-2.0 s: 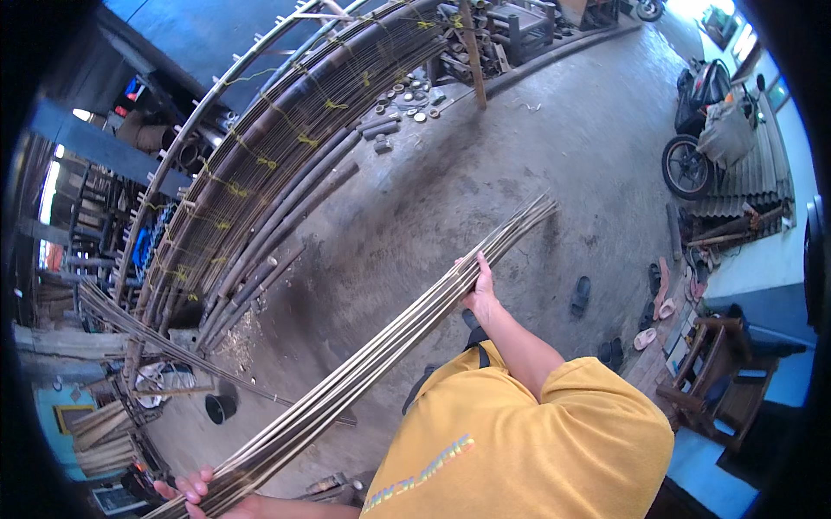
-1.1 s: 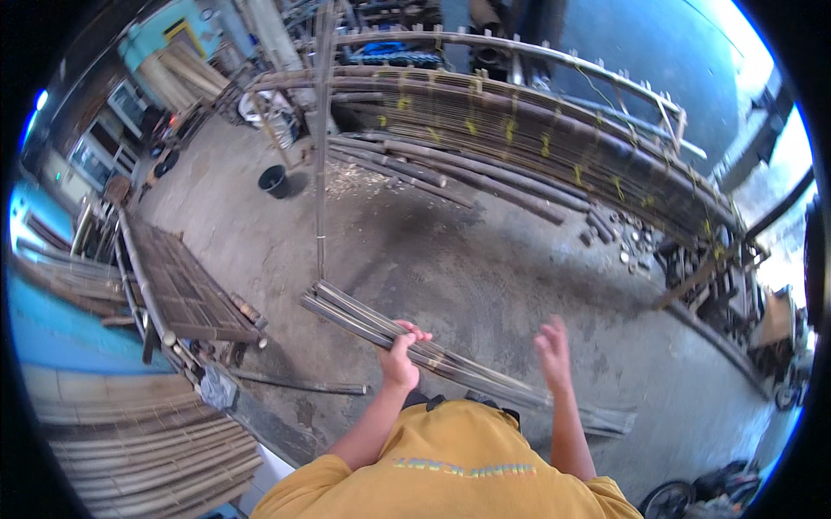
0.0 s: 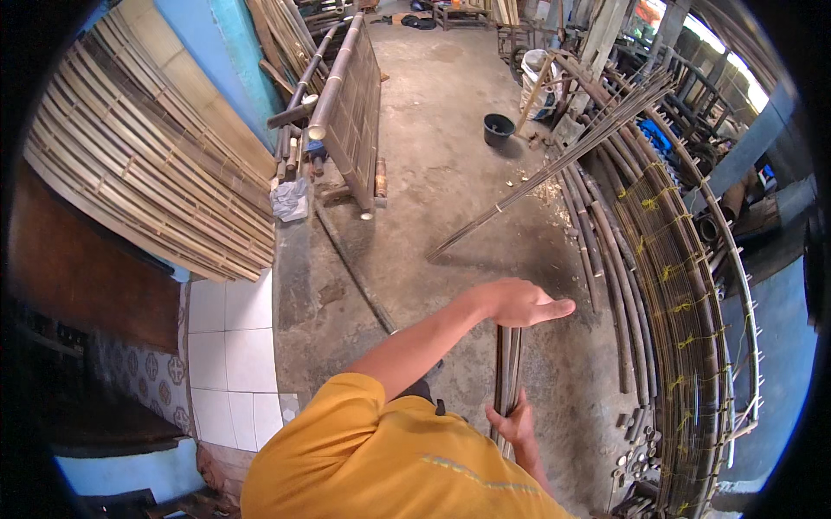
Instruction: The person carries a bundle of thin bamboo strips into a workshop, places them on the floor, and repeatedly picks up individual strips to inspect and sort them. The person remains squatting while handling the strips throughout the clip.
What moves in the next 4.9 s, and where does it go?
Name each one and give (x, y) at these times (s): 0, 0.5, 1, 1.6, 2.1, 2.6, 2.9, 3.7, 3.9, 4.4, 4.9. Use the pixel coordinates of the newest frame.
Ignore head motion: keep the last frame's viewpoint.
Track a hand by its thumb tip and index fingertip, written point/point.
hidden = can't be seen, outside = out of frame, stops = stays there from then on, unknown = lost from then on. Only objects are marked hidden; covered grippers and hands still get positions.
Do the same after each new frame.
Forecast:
loose bundle of thin bamboo strips: (508, 374) (492, 354) (534, 317) (569, 296) (570, 281) (579, 273) (584, 268) (589, 300) (583, 307) (569, 321) (544, 303)
tied bundle of long bamboo strips: (561, 162) (561, 162) (561, 162) (561, 162) (561, 162) (607, 143) (575, 99) (521, 147) stops
left hand: (567, 302)/(561, 301) (513, 322)/(506, 322) (560, 277)/(561, 279) (565, 172)/(547, 160) (589, 160)/(577, 136) (580, 151)/(575, 142) (584, 109)/(578, 98) (611, 116)/(608, 110) (611, 142)/(607, 138) (559, 197)/(559, 199) (531, 217)/(531, 216)
right hand: (487, 408)/(503, 396) (474, 394)/(491, 383) (515, 353)/(530, 351) (560, 297)/(568, 301) (569, 284)/(576, 294) (589, 262)/(595, 273) (584, 261)/(590, 272) (561, 250)/(567, 254) (560, 247)/(564, 251) (549, 235)/(554, 236) (531, 231)/(516, 245)

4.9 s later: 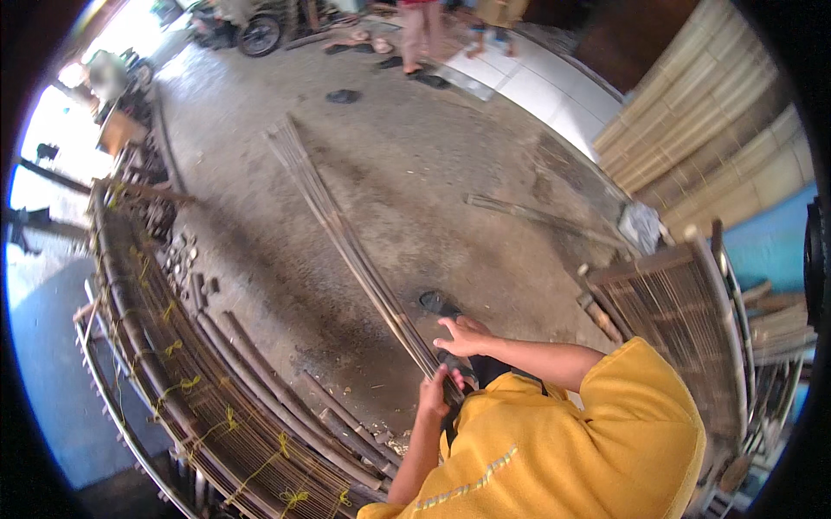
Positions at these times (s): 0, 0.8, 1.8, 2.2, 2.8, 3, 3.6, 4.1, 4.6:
loose bundle of thin bamboo strips: (364, 270) (452, 226) (496, 281) (494, 289) (490, 292) (491, 287) (490, 277) stops
short thick bamboo log: (601, 319) (601, 319) (601, 319) (603, 323) (569, 310) (547, 298) (515, 308) (521, 310) (521, 310)
left hand: (446, 367)/(448, 369) (501, 315)/(507, 320) (526, 318)/(526, 323) (524, 316)/(523, 320) (527, 320)/(526, 322) (530, 318)/(529, 319) (533, 319)/(524, 325) (524, 312)/(522, 309) (517, 314)/(519, 313)
right hand: (436, 345)/(441, 322) (524, 335)/(520, 342) (600, 328)/(600, 318) (597, 326)/(594, 313) (564, 306)/(563, 290) (552, 287)/(558, 271) (545, 294)/(549, 284) (530, 317)/(526, 317) (541, 311)/(537, 306)

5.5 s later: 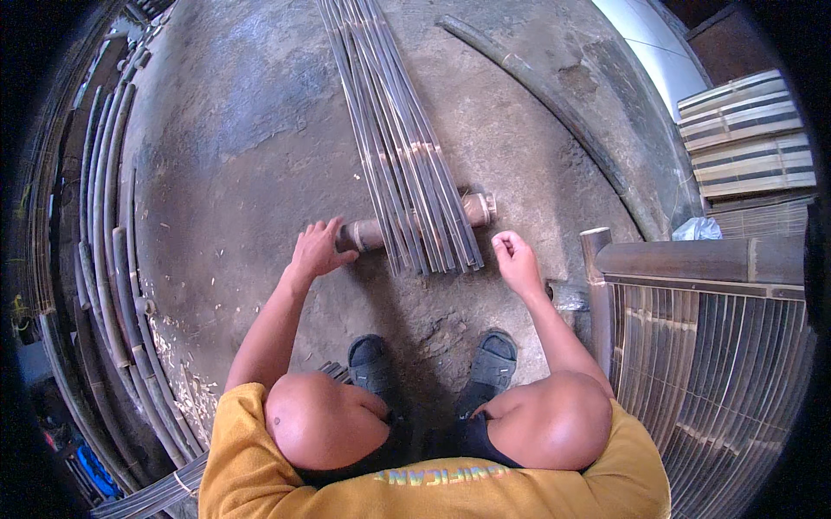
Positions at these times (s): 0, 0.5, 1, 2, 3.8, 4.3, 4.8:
loose bundle of thin bamboo strips: (393, 130) (388, 128) (388, 124) outside stops
short thick bamboo log: (415, 224) (425, 239) stops
single thin bamboo strip: hidden hidden (432, 142) (406, 98) hidden hidden hidden
left hand: (351, 255)/(339, 220) (418, 230)/(415, 197) (444, 245)/(443, 217) (466, 227)/(472, 195) (426, 193)/(426, 180) (431, 208)/(434, 184) (431, 200)/(433, 182)
right hand: (494, 243)/(495, 239) (475, 250)/(478, 228) (477, 252)/(484, 248) (451, 233)/(436, 233) (522, 150)/(540, 145) stops

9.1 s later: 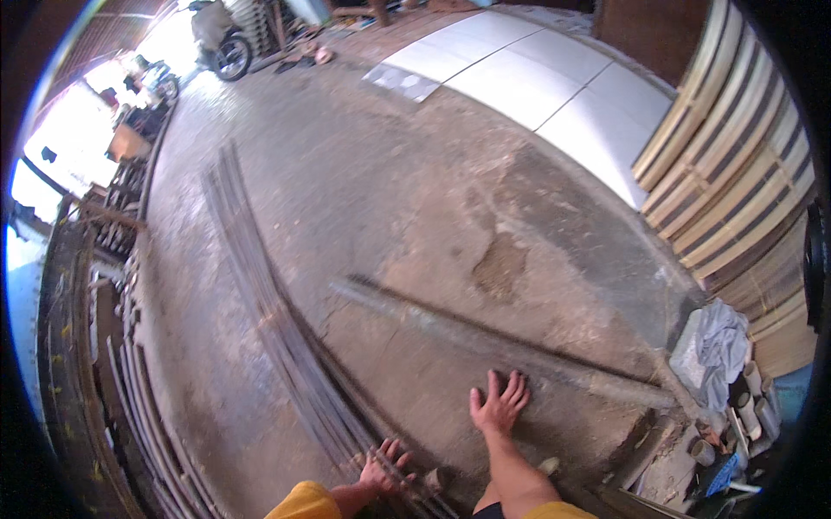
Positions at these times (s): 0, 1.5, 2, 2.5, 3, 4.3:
loose bundle of thin bamboo strips: (279, 331) (279, 331) (279, 331) (279, 331) (319, 408) (287, 435)
short thick bamboo log: (426, 483) (426, 483) (426, 483) (426, 483) (426, 483) (386, 509)
single thin bamboo strip: hidden (277, 454) (258, 438) (286, 455) hidden hidden
left hand: (413, 477)/(407, 453) (426, 472)/(413, 444) (394, 453)/(388, 435) (323, 470)/(345, 465) (349, 470)/(355, 469) (322, 505)/(337, 489)
right hand: (477, 391)/(495, 373) outside (388, 507)/(390, 506) outside (395, 503)/(404, 493) outside/(392, 502)

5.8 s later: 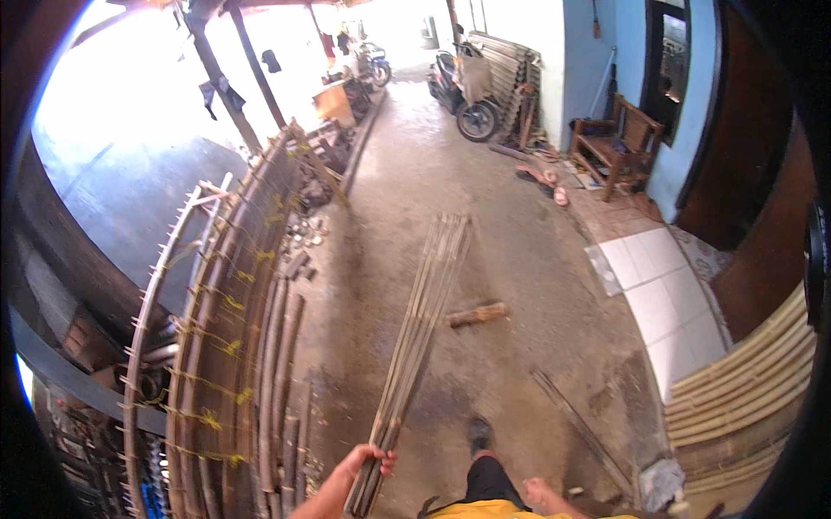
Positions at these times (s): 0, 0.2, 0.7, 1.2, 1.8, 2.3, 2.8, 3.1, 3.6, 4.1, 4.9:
loose bundle of thin bamboo strips: (413, 350) (398, 308) (374, 248) (371, 164) (428, 163) (439, 185) (468, 209) (482, 183) (462, 214) (446, 248) (464, 241)
short thick bamboo log: (476, 314) (476, 314) (476, 314) (476, 314) (476, 314) (476, 314) (476, 314) (476, 314) (476, 314) (482, 319) (465, 297)
left hand: (382, 456)/(392, 453) (362, 459)/(365, 456) (256, 406)/(252, 399) (237, 242)/(239, 235) (328, 117)/(335, 112) (418, 139)/(424, 139) (452, 169)/(446, 176) (475, 169)/(468, 176) (462, 198)/(461, 200) (476, 256)/(482, 265) (471, 247)/(475, 256)
right hand: (524, 481)/(526, 486) (477, 370)/(487, 373) (413, 252)/(381, 251) (438, 166)/(415, 161) (452, 176)/(447, 163) (448, 254)/(457, 256) (457, 253)/(453, 265) (459, 172)/(464, 169) (458, 172)/(459, 172) (438, 210)/(439, 211) (452, 225)/(455, 228)

